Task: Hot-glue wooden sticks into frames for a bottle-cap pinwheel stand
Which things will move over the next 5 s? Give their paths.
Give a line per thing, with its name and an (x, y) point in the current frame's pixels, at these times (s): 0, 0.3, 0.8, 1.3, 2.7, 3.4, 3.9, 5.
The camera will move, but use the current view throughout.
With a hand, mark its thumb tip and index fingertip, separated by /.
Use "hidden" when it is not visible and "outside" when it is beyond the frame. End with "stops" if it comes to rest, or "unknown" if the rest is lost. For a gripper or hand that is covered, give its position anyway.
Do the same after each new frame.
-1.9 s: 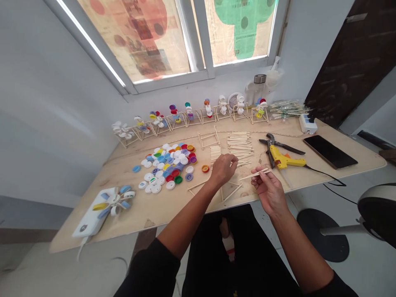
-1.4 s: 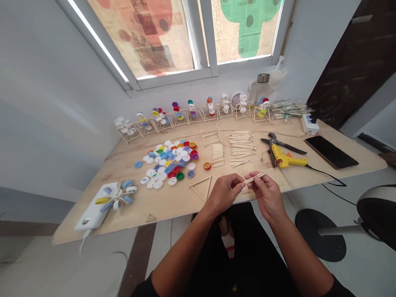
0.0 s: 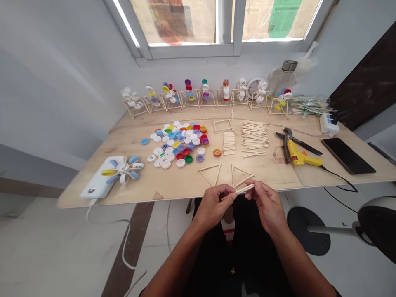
thin wooden stick: (243, 191) (244, 190) (244, 191) (243, 192) (244, 199) (244, 199) (240, 197) (247, 196)
thin wooden stick: (240, 191) (241, 190) (241, 191) (243, 192) (244, 198) (243, 198) (240, 196) (246, 195)
left hand: (238, 195)/(237, 199) (238, 194)/(238, 198) (237, 195)/(238, 199) (237, 195)/(238, 197) (240, 204)/(237, 203) (240, 203)/(238, 204) (229, 192)/(236, 195) (241, 206)/(246, 196)
right hand: (257, 183)/(246, 182) (256, 184)/(246, 182) (256, 184)/(246, 184) (254, 186)/(246, 183) (251, 202)/(243, 190) (251, 200)/(243, 190) (257, 193)/(249, 191) (255, 195)/(247, 193)

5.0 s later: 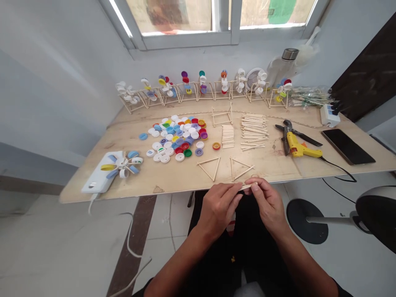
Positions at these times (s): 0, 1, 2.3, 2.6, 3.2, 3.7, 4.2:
thin wooden stick: (246, 187) (240, 183) (239, 182) (236, 178) (236, 176) (238, 175) (225, 171)
thin wooden stick: (245, 186) (240, 182) (239, 181) (233, 176) (233, 173) (234, 173) (224, 169)
left hand: (240, 196)/(245, 187) (232, 191)/(240, 183) (232, 189)/(237, 184) (228, 182)/(232, 181) (233, 178)/(233, 179) (234, 180)/(233, 180) (225, 174)/(225, 175)
right hand: (253, 186)/(246, 185) (246, 178)/(240, 181) (242, 177)/(238, 180) (263, 171)/(259, 165) (310, 155)/(306, 144) (301, 153)/(297, 145) (294, 161)/(292, 155)

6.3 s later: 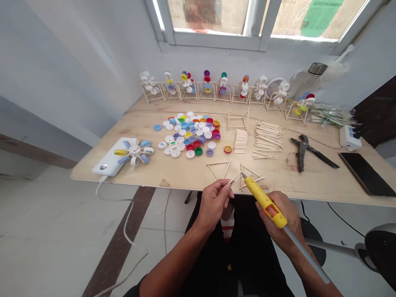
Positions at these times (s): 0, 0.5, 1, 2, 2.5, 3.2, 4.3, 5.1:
yellow hot glue gun: (266, 204) (265, 205) (265, 205) (271, 207) stops
right hand: (260, 205)/(263, 206) (261, 206)/(264, 209) (260, 206)/(263, 208) (264, 208)/(268, 212) stops

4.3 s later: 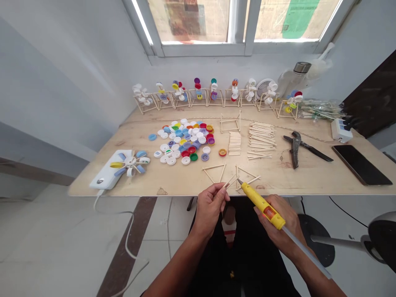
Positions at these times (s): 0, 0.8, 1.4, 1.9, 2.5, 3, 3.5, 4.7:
yellow hot glue gun: (264, 207) (265, 207) (263, 206) (265, 206) (264, 205) (263, 207) (313, 174) (312, 155)
left hand: (228, 188)/(228, 187) (228, 189)/(228, 188) (230, 189)/(230, 187) (230, 188)/(230, 187) (230, 189)/(230, 188) (229, 189)/(230, 189) (227, 188)/(227, 186) (224, 183)/(228, 178)
right hand: (259, 208)/(263, 212) (260, 208)/(263, 213) (259, 207)/(262, 212) (260, 206)/(264, 210) (260, 206)/(262, 209) (260, 209)/(263, 213) (307, 178)/(308, 172) (271, 182)/(267, 176)

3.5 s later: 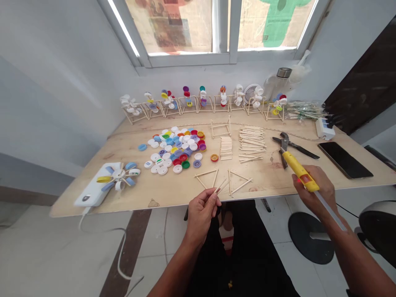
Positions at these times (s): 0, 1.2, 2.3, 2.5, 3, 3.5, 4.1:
yellow hot glue gun: (300, 172) (300, 154) stops
thin wooden stick: (222, 184) (225, 178) (223, 170) (222, 169) (224, 166) stops
thin wooden stick: (223, 186) (225, 181) (224, 176) (224, 174) (225, 172) stops
triangular wooden stick frame: (238, 181) (238, 181) (235, 175) stops
left hand: (219, 193)/(219, 191) (217, 188)/(221, 183) (214, 181)/(221, 176) (212, 180)/(220, 174) (214, 176)/(220, 172) (215, 174)/(220, 171) (214, 172)/(219, 171)
right hand: (295, 177)/(295, 171) (263, 184)/(258, 177) (248, 173)/(246, 172) (246, 172)/(245, 171) (246, 172)/(244, 171) stops

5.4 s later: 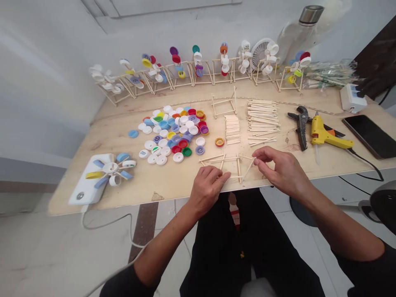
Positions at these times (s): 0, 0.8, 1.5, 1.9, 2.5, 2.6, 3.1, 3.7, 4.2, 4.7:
thin wooden stick: (233, 177) (230, 178) (224, 179) (233, 179) (233, 179) (233, 179) hidden hidden hidden hidden
triangular wooden stick frame: (245, 166) (243, 168) (240, 168) (239, 167) (237, 167) stops
left hand: (223, 178)/(230, 176) (221, 180)/(228, 175) (214, 183)/(218, 176) (229, 174)/(230, 160) (232, 175)/(231, 159) stops
right hand: (259, 162)/(254, 160) (254, 162)/(251, 160) (253, 163)/(248, 161) (251, 162)/(247, 160) (248, 160)/(244, 158) (247, 160)/(244, 159) (243, 162)/(240, 158) stops

